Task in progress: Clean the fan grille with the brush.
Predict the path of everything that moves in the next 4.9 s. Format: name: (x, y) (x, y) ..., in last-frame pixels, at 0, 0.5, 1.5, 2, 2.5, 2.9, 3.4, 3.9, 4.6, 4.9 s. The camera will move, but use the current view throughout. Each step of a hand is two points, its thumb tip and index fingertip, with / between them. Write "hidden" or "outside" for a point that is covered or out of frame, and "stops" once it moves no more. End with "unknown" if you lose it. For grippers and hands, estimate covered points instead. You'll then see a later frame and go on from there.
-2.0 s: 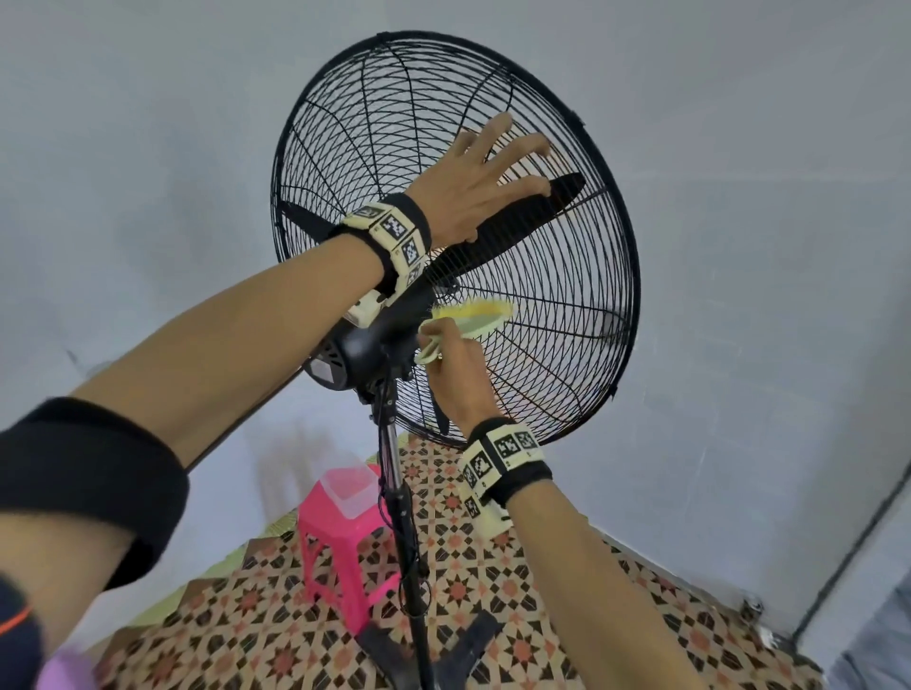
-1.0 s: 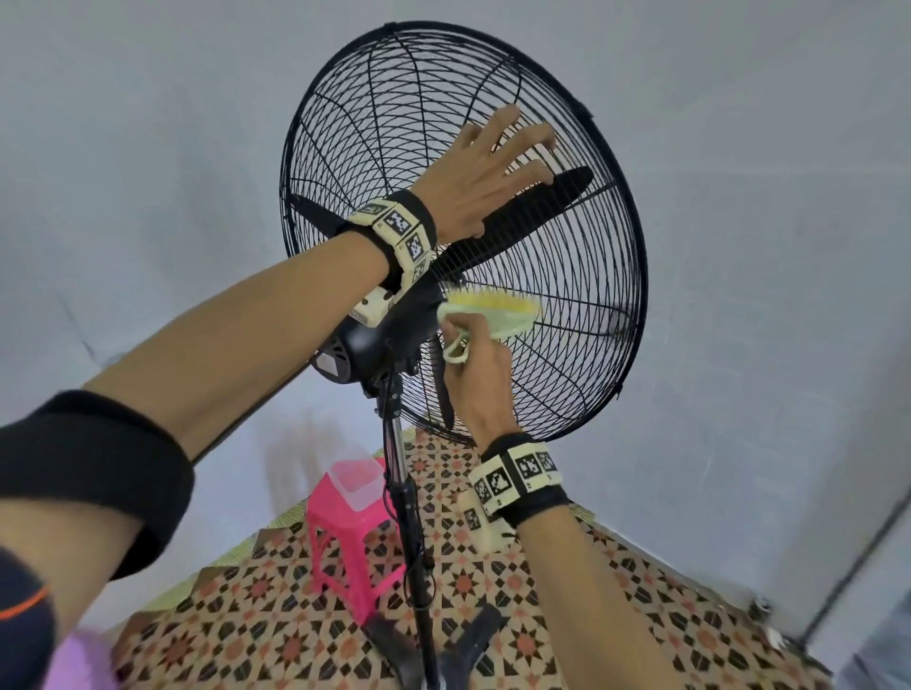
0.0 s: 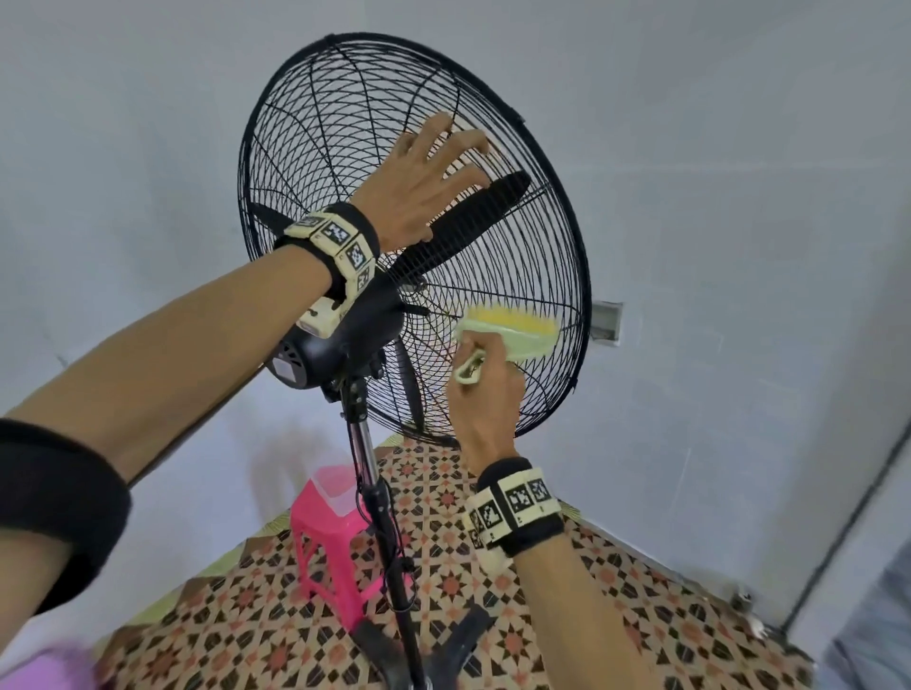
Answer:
pale green brush with yellow bristles: (505, 334) (456, 329) (426, 297) (412, 263) (408, 279) (407, 278) (428, 286) (420, 277) (432, 258) (457, 277)
left hand: (420, 236)/(470, 172) (418, 233)/(469, 175) (392, 211)/(416, 143) (412, 216)/(420, 147) (408, 214)/(415, 148) (409, 212)/(417, 148) (412, 212)/(420, 148) stops
right hand: (465, 344)/(464, 342) (416, 371)/(417, 351) (388, 343)/(395, 318) (379, 317)/(383, 300) (387, 337)/(387, 316) (383, 331)/(389, 318) (390, 333)/(392, 317) (383, 317)/(383, 304) (386, 305)/(389, 288) (407, 323)/(412, 309)

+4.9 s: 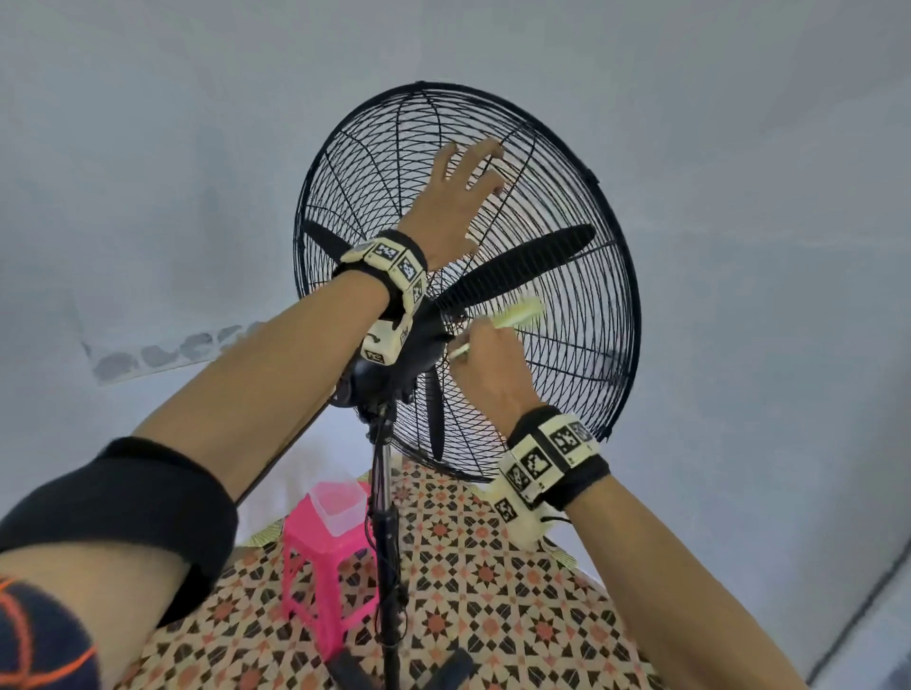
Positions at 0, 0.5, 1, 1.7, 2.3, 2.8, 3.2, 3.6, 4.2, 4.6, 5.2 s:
pale green brush with yellow bristles: (508, 317) (533, 286) (555, 327) (554, 292) (583, 312) (589, 281) (623, 309) (629, 350) (640, 315) (639, 362) (664, 304)
left hand: (472, 254)/(487, 196) (474, 264)/(523, 195) (492, 272)/(534, 210) (494, 271)/(534, 209) (500, 270)/(539, 209) (497, 271)/(566, 186) (504, 271)/(573, 186) (504, 271)/(574, 183) (502, 270)/(569, 184) stops
right hand: (454, 356)/(460, 342) (496, 355)/(495, 332) (505, 378)/(506, 359) (505, 336)/(513, 330) (521, 336)/(528, 334) (561, 308)/(564, 315) (573, 329)/(579, 339) (583, 361)/(590, 378) (638, 330)/(630, 348) (631, 345)/(626, 378) (667, 305)/(658, 332)

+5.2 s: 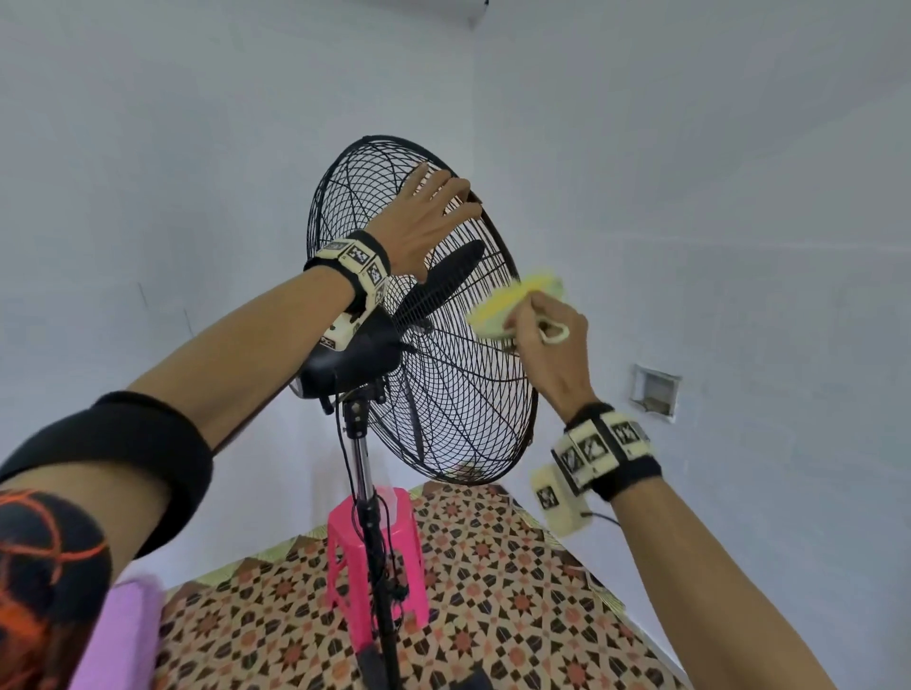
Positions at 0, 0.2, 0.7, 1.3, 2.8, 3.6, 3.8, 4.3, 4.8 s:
pale green brush with yellow bristles: (514, 306) (503, 300) (487, 264) (512, 318) (439, 293) (413, 301) (431, 293) (393, 272) (360, 318)
left hand: (418, 287)/(467, 209) (415, 287)/(463, 211) (420, 285)/(469, 209) (425, 286)/(469, 211) (411, 278)/(457, 190) (410, 273)/(454, 191) (411, 272)/(452, 190) (405, 266)/(404, 175) (378, 245)/(389, 171)
right hand: (520, 308)/(507, 330) (513, 305)/(502, 325) (500, 253)/(490, 277) (534, 303)/(520, 327) (410, 320)/(415, 324) (385, 333)/(391, 329) (398, 320)/(400, 318) (387, 317)/(383, 270) (370, 330)/(358, 317)

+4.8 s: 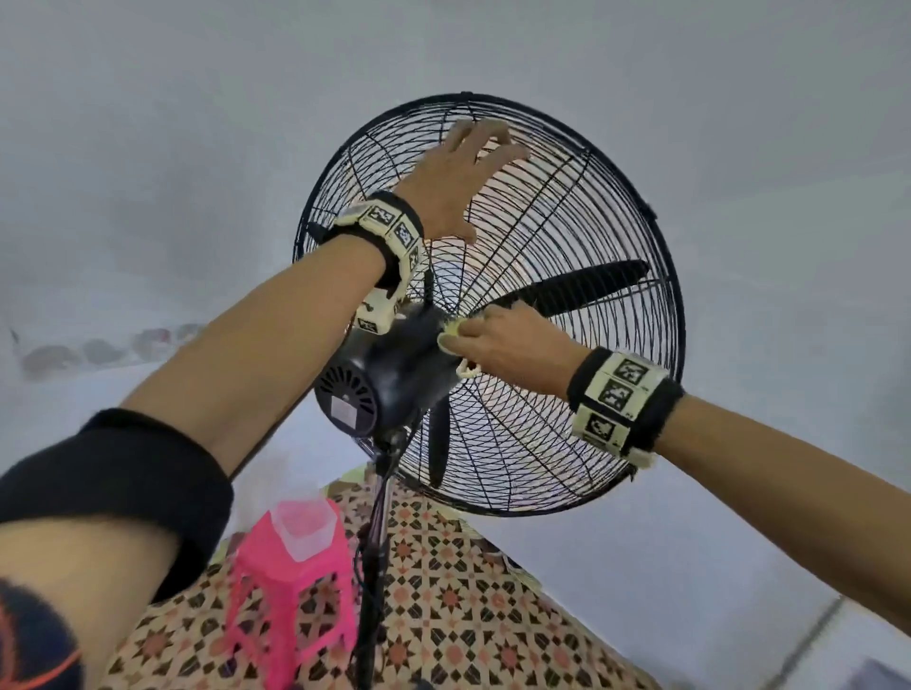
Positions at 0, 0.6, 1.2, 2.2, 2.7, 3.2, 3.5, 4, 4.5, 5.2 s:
pale green brush with yellow bristles: (458, 337) (522, 339) (574, 327) (497, 323) (458, 293) (475, 293) (455, 314) (483, 296) (467, 285) (487, 279)
left hand: (468, 239)/(512, 149) (478, 244)/(520, 155) (498, 259)/(520, 157) (504, 259)/(519, 159) (442, 246)/(469, 165) (459, 257)/(469, 170) stops
right hand: (477, 356)/(452, 335) (482, 350)/(476, 339) (487, 346)/(488, 344) (495, 320)/(494, 313) (480, 302)/(462, 286) (485, 307)/(465, 280) (471, 301)/(494, 307) (448, 315)/(455, 316) (444, 319)/(457, 309) (448, 306)/(477, 305)

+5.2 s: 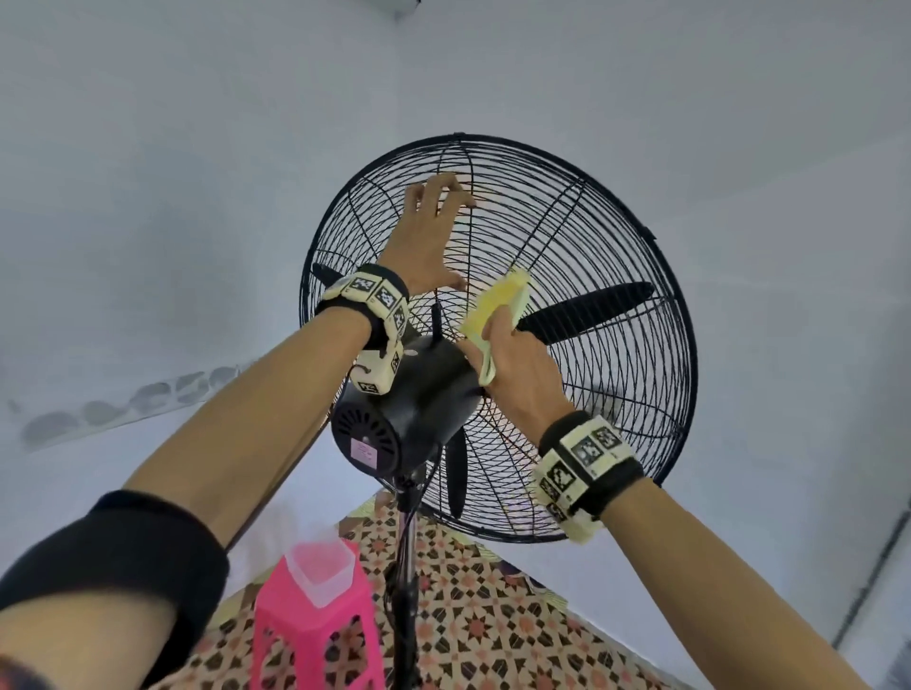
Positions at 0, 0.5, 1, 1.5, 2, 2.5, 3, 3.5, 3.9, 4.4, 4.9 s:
pale green brush with yellow bristles: (497, 309) (531, 314) (532, 293) (523, 281) (547, 302) (578, 305) (580, 278) (568, 254) (589, 278) (595, 284) (570, 244)
left hand: (468, 288)/(467, 204) (471, 288)/(468, 206) (470, 289)/(469, 207) (467, 288)/(465, 206) (468, 290)/(466, 208) (481, 286)/(514, 206) (493, 268)/(527, 193) (489, 270)/(522, 194) (492, 274)/(530, 199) stops
right hand: (463, 339)/(489, 335) (479, 354)/(510, 337) (479, 330)/(503, 334) (490, 314)/(508, 321) (496, 347)/(508, 336) (511, 331)/(528, 332) (519, 307)/(535, 308) (516, 302)/(529, 301) (530, 310)/(543, 308) (528, 311)/(543, 310) (520, 279)/(529, 289)

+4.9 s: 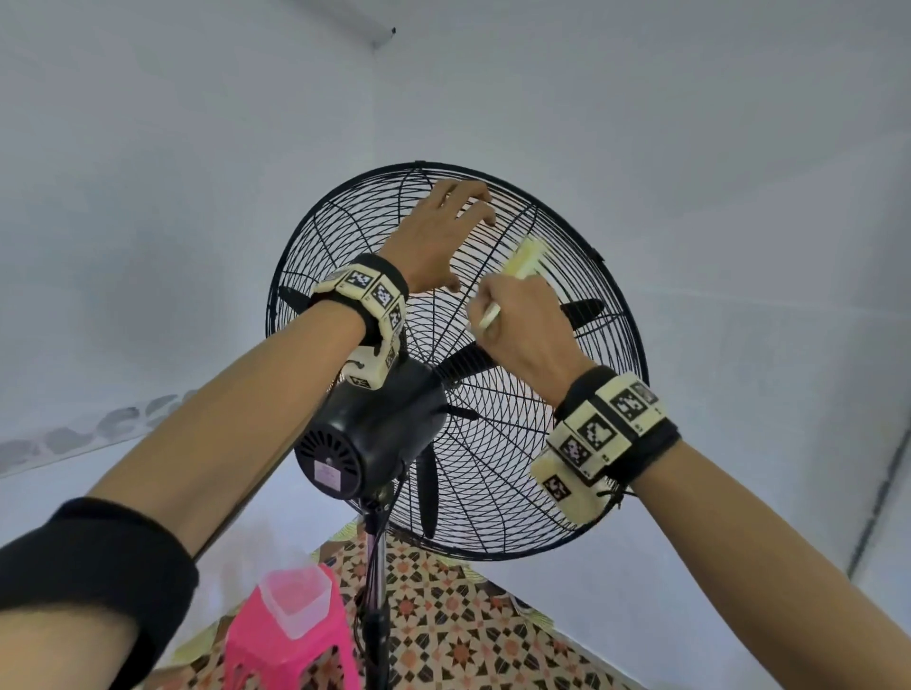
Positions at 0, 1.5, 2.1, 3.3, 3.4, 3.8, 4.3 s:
pale green brush with yellow bristles: (517, 266) (558, 278) (519, 235) (536, 208) (529, 205) (537, 218) (582, 267)
left hand: (455, 290)/(482, 223) (454, 295)/(479, 224) (457, 296)/(475, 221) (492, 266)/(504, 182) (489, 266)/(497, 189) (492, 265)/(500, 189) (485, 262)/(491, 187)
right hand: (470, 300)/(480, 309) (515, 292)/(532, 305) (548, 212)/(535, 239) (571, 180)/(553, 208) (568, 176)/(549, 199) (572, 178)/(555, 204) (601, 211)/(603, 241)

